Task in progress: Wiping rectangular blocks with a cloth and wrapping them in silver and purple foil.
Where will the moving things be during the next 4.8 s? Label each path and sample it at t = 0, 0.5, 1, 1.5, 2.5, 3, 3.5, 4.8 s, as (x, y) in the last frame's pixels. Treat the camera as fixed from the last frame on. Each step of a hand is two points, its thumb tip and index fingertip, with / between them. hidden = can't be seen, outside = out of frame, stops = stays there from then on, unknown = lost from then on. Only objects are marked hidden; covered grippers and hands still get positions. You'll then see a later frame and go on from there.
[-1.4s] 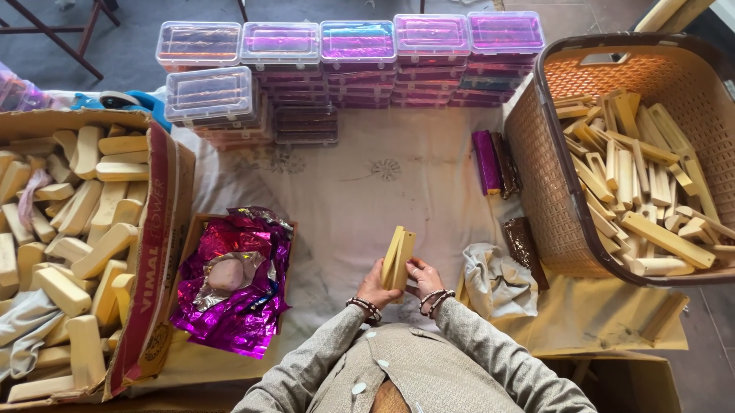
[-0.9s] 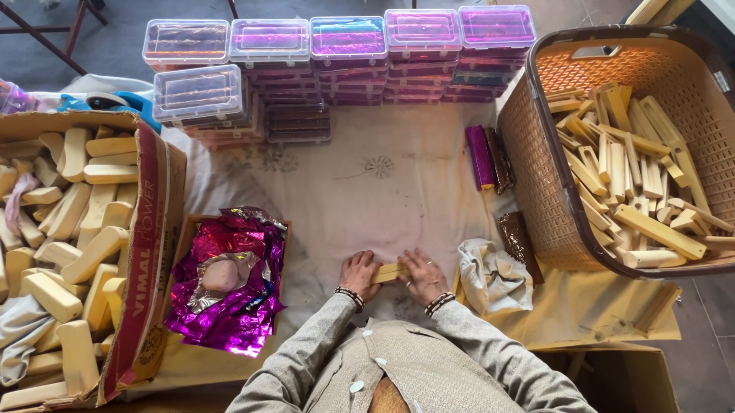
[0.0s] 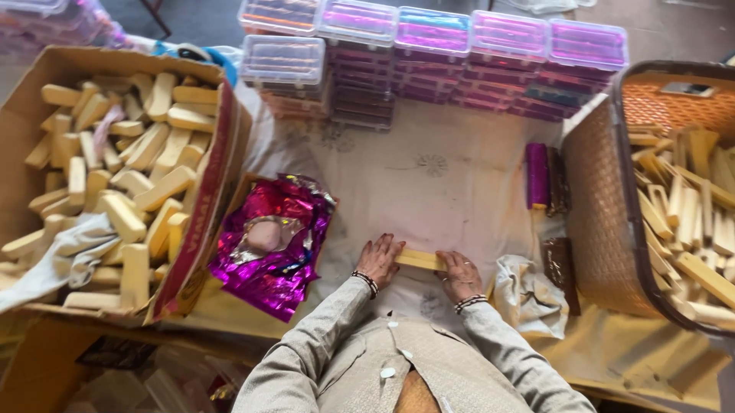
silver and purple foil sheet: (271, 224) (271, 224) (279, 216) (283, 214) (395, 199) (396, 228) (406, 259) (417, 230)
left hand: (396, 269)/(402, 242) (283, 233)/(278, 215) (279, 244)/(259, 222) (278, 241)/(254, 219) (270, 240)/(255, 225) (379, 238)/(382, 227) (383, 260)/(392, 240) (403, 249)/(404, 230)
right hand: (437, 273)/(439, 252) (397, 241)/(399, 230) (311, 241)/(306, 234) (308, 244)/(296, 234) (410, 247)/(412, 229) (416, 282)/(412, 261) (422, 299)/(422, 284) (436, 256)/(440, 253)

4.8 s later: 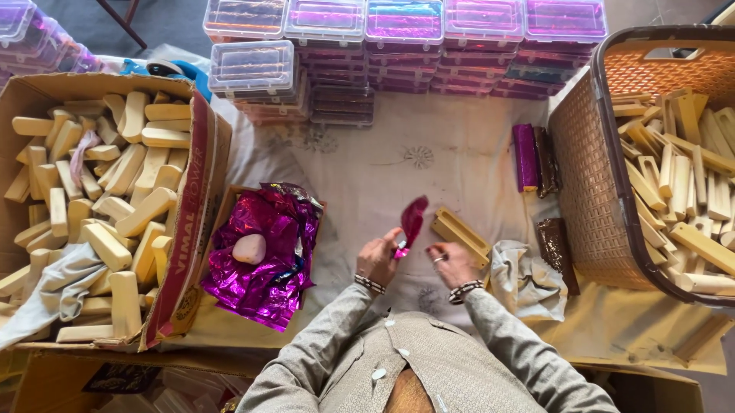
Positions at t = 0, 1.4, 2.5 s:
silver and purple foil sheet: (410, 225) (398, 213) (404, 221)
left hand: (397, 246)/(395, 226) (357, 233)/(349, 222) (400, 255)/(404, 232)
right hand: (432, 249)/(436, 245) (424, 243)/(421, 238) (412, 277)/(402, 250)

